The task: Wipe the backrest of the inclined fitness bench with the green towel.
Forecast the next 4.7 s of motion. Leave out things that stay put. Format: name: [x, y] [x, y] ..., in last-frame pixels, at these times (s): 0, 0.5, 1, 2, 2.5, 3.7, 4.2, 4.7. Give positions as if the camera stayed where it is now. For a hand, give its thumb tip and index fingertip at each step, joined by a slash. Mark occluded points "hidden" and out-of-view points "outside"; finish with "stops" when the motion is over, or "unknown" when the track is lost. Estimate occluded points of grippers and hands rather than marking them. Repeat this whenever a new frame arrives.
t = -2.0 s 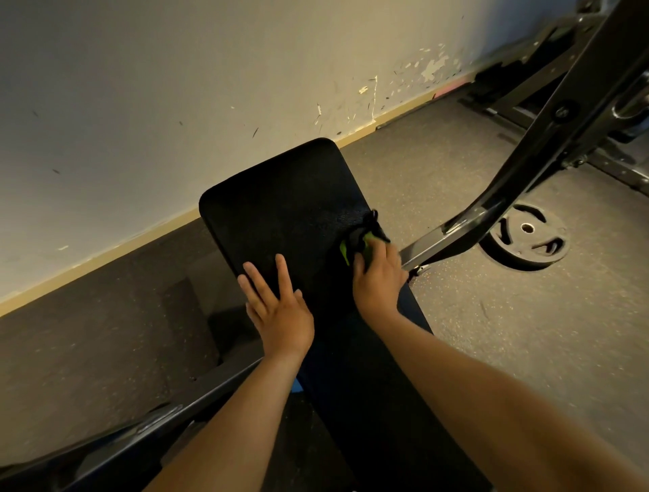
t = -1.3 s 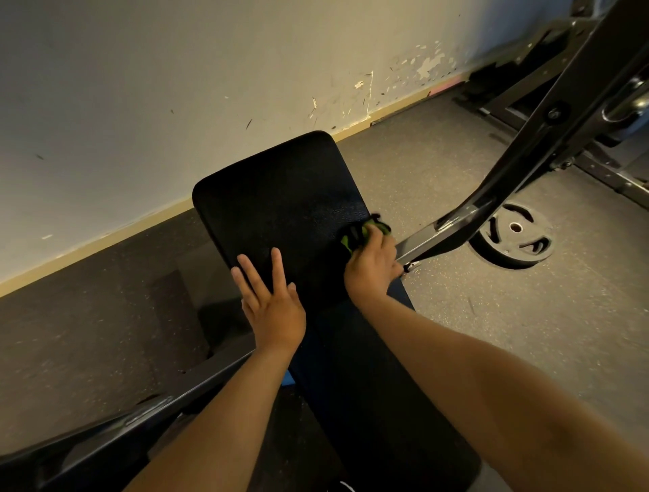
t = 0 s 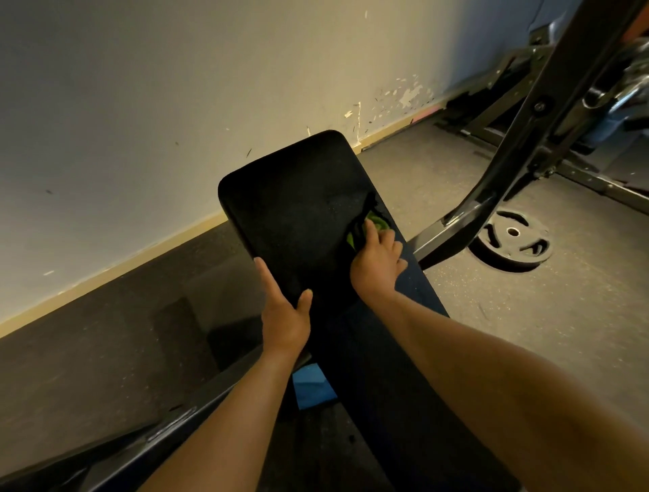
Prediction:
green and dark gray towel: [366, 229] [352, 228] [321, 241] [267, 313] [236, 259] [261, 238] [267, 258] [280, 277]
left hand: [310, 287]/[255, 252] [308, 290]/[257, 260] [304, 295]/[259, 271] [265, 333]/[250, 312] [200, 264]/[203, 245] [241, 240]/[236, 234] [247, 267]/[240, 259] [270, 293]/[265, 289]
right hand: [362, 255]/[371, 219] [357, 243]/[362, 218] [332, 254]/[323, 231] [275, 317]/[257, 294] [278, 273]/[274, 254] [287, 268]/[274, 247] [294, 271]/[280, 261] [300, 281]/[288, 275]

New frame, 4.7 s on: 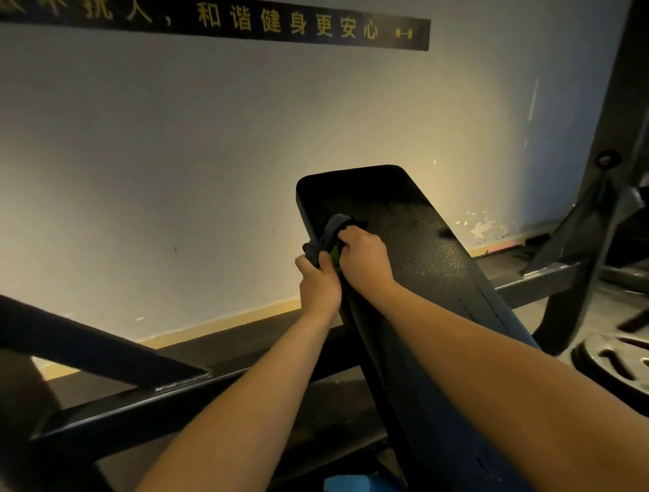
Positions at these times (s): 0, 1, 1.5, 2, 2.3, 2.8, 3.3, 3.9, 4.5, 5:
green and dark gray towel: [332, 240] [353, 278] [361, 268] [388, 278] [335, 308] [344, 296] [376, 281] [438, 274] [470, 265] [426, 255]
left hand: [320, 252]/[316, 257] [339, 286]/[332, 294] [369, 278]/[375, 271] [372, 320]/[342, 297] [371, 327]/[367, 313] [372, 328]/[356, 307] [372, 325]/[340, 294] [375, 323]/[354, 284] [403, 299]/[392, 263] [409, 293]/[397, 264]
right hand: [350, 247]/[340, 244] [370, 285]/[366, 290] [364, 269]/[355, 246] [398, 279]/[391, 267] [352, 308]/[332, 296] [348, 293]/[341, 279] [388, 282]/[379, 269] [447, 281]/[436, 268] [477, 271]/[468, 255] [431, 262]/[425, 242]

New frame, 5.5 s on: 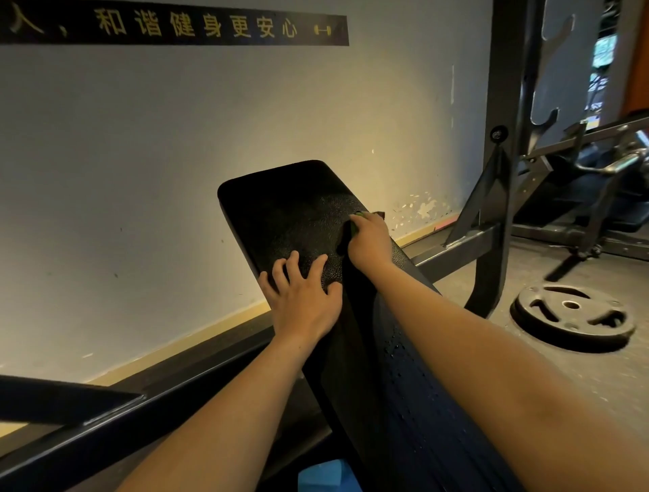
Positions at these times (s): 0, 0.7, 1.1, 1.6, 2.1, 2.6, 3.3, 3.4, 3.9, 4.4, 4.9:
green and dark gray towel: [356, 225] [349, 241] [372, 229] [349, 254] [401, 255] [335, 276] [333, 276] [328, 280] [395, 274] [387, 277] [334, 290]
left hand: [331, 280]/[321, 253] [330, 282]/[320, 253] [331, 283]/[321, 253] [329, 285]/[321, 255] [327, 288]/[319, 257] [316, 298]/[294, 257] [313, 305]/[261, 278] [312, 305]/[262, 277] [312, 306]/[262, 285] [309, 307]/[261, 286] [306, 320]/[264, 287]
right hand: [358, 239]/[354, 216] [356, 251]/[347, 226] [374, 244]/[368, 224] [354, 267]/[343, 245] [411, 264]/[404, 241] [351, 294]/[329, 255] [336, 293]/[324, 259] [330, 297]/[317, 267] [393, 290]/[394, 261] [398, 298]/[385, 268] [335, 309]/[322, 285]

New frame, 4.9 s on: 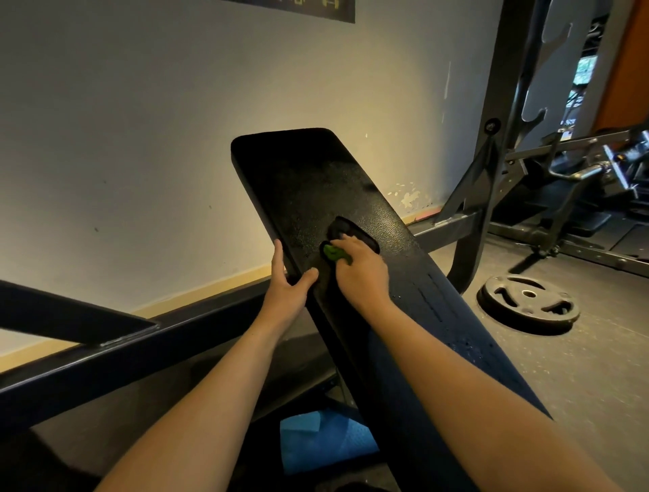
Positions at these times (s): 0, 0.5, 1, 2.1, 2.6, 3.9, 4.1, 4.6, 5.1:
green and dark gray towel: [343, 243] [287, 232] [285, 249] [275, 261] [292, 265] [342, 267] [373, 255] [413, 253] [355, 264]
left hand: [318, 266]/[279, 236] [317, 274]/[276, 244] [313, 275]/[267, 248] [318, 282]/[253, 277] [332, 298]/[263, 302] [331, 304]/[298, 280] [332, 305]/[308, 274] [342, 296]/[310, 269] [348, 299]/[315, 270]
right hand: [343, 259]/[332, 239] [299, 238]/[277, 218] [294, 250]/[279, 235] [279, 265]/[259, 249] [313, 267]/[279, 247] [356, 280]/[337, 269] [381, 269]/[368, 254] [421, 268]/[410, 249] [364, 284]/[348, 266]

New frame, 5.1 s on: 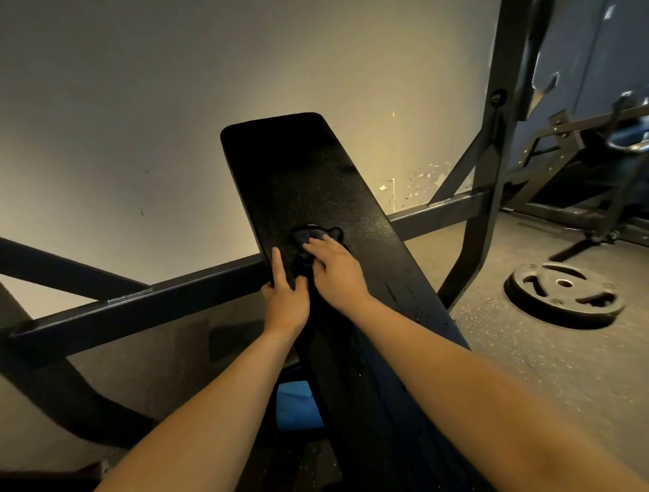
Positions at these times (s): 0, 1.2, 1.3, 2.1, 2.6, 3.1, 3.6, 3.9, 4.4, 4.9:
green and dark gray towel: [311, 241] [392, 248] [392, 247] [331, 236] [272, 289] [258, 298] [247, 271] [278, 299] [278, 288] [282, 282]
left hand: [299, 272]/[272, 245] [302, 277]/[281, 251] [302, 279]/[279, 252] [310, 291]/[267, 266] [296, 302]/[279, 284] [277, 309]/[237, 286] [250, 276]/[241, 251] [283, 302]/[274, 307] [279, 292]/[272, 292] [283, 287]/[278, 285]
right hand: [318, 260]/[306, 244] [401, 258]/[399, 238] [391, 260]/[391, 240] [330, 252]/[325, 233] [283, 288]/[262, 270] [275, 307]/[252, 283] [299, 316]/[313, 286] [301, 310]/[310, 286] [306, 312]/[312, 286] [307, 313]/[312, 287]

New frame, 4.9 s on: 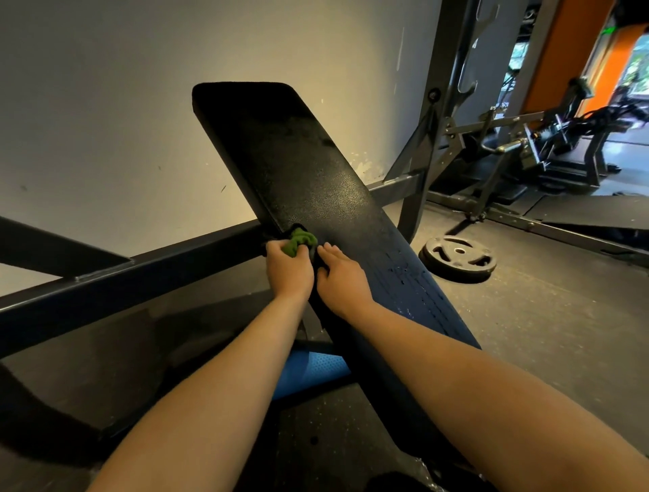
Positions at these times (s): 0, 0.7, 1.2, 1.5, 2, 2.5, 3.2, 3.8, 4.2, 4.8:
green and dark gray towel: [297, 241] [309, 262] [308, 263] [310, 262] [330, 246] [318, 248] [314, 248] [333, 244] [310, 251] [390, 238]
left hand: [299, 246]/[293, 245] [314, 261]/[305, 265] [312, 266]/[302, 265] [310, 266]/[305, 263] [362, 260]/[337, 244] [339, 292]/[300, 264] [324, 286]/[295, 265] [329, 284]/[297, 255] [329, 276]/[303, 253] [334, 278]/[320, 247]
right hand: [323, 268]/[320, 246] [334, 272]/[323, 246] [335, 273]/[322, 244] [333, 276]/[322, 245] [316, 249]/[318, 219] [314, 275]/[310, 254] [335, 267]/[310, 249] [345, 257]/[335, 234] [319, 271]/[306, 248] [387, 259]/[384, 230]

